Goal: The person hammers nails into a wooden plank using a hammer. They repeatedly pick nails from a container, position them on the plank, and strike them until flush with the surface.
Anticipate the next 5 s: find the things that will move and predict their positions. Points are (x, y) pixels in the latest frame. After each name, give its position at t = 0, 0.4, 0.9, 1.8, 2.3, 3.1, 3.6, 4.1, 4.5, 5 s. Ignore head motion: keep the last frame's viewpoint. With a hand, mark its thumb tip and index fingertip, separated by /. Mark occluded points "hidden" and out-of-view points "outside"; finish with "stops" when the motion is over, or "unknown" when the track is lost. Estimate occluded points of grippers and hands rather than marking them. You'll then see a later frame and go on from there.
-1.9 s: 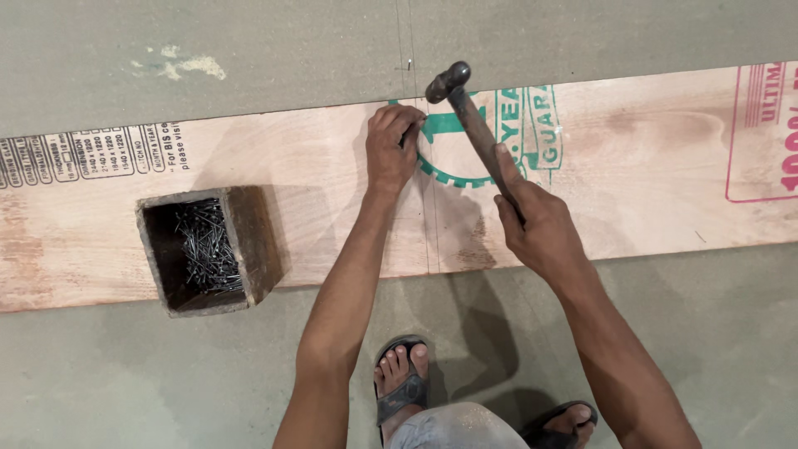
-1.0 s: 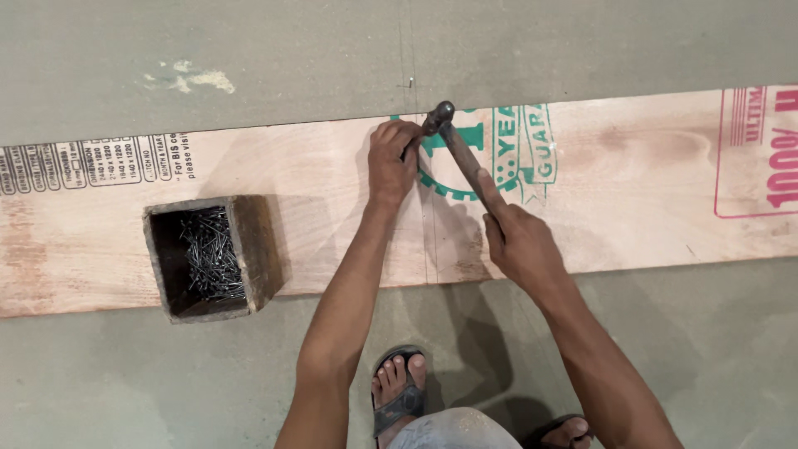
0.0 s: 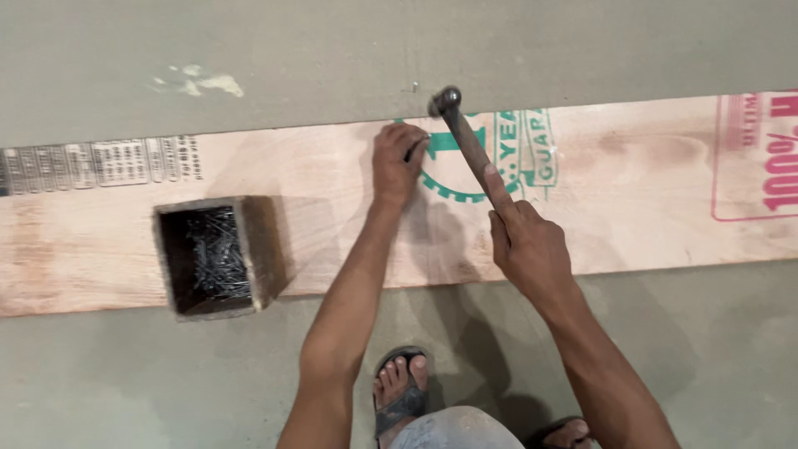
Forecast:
ball-peen hammer with wooden handle: (475, 153) (477, 156) (483, 156) (490, 174) (496, 194) (475, 177) (495, 191) (514, 191) (499, 198) (498, 201)
small steel nail: (426, 137) (428, 138) (427, 132) (426, 130) (425, 137) (422, 141) (439, 136) (457, 131) stops
left hand: (427, 143)/(425, 137) (426, 143)/(424, 139) (425, 142)/(423, 136) (424, 139)/(422, 133) (423, 144)/(420, 138) (416, 148)/(418, 140) (349, 219)/(335, 208) (272, 232)/(271, 227) (266, 225)/(257, 229) (258, 216)/(262, 204)
right hand: (493, 221)/(495, 171) (489, 219)/(489, 170) (486, 222)/(500, 178) (486, 225)/(500, 189) (477, 224)/(493, 209) (468, 212)/(475, 210) (482, 209)/(482, 213) (491, 204)/(490, 211) (488, 206)/(487, 213) (485, 211)/(485, 219)

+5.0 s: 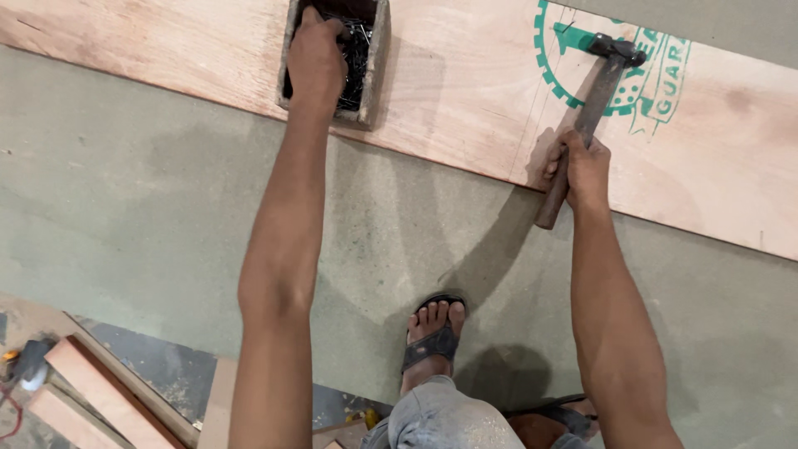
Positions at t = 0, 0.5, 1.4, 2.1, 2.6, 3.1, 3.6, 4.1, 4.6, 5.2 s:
ball-peen hammer with wooden handle: (586, 122) (580, 124) (582, 128) (557, 201) (555, 204) (559, 201) (556, 202) (555, 203) stops
left hand: (332, 44)/(341, 33) (324, 37)/(326, 33) (331, 34)/(335, 30) (509, 172)/(509, 166) (509, 175)/(511, 168) (507, 176)/(511, 169) (505, 176)/(509, 169) (503, 179)/(508, 173) stops
right hand: (567, 130)/(562, 140) (561, 132)/(557, 142) (562, 137)/(557, 146) (541, 212)/(537, 220) (540, 215)/(535, 222) (542, 213)/(539, 223) (539, 214)/(536, 224) stops

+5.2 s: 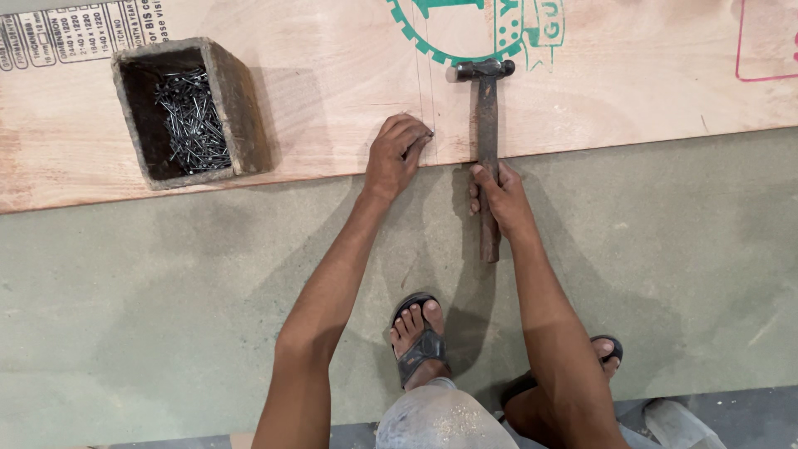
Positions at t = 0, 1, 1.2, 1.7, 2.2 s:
ball-peen hammer with wooden handle: (487, 150) (479, 175) (484, 174) (500, 185) (498, 198)
right hand: (475, 166)/(477, 175) (497, 223)/(511, 205) (500, 227)/(516, 209) (504, 236)/(520, 216) (496, 237)/(513, 216)

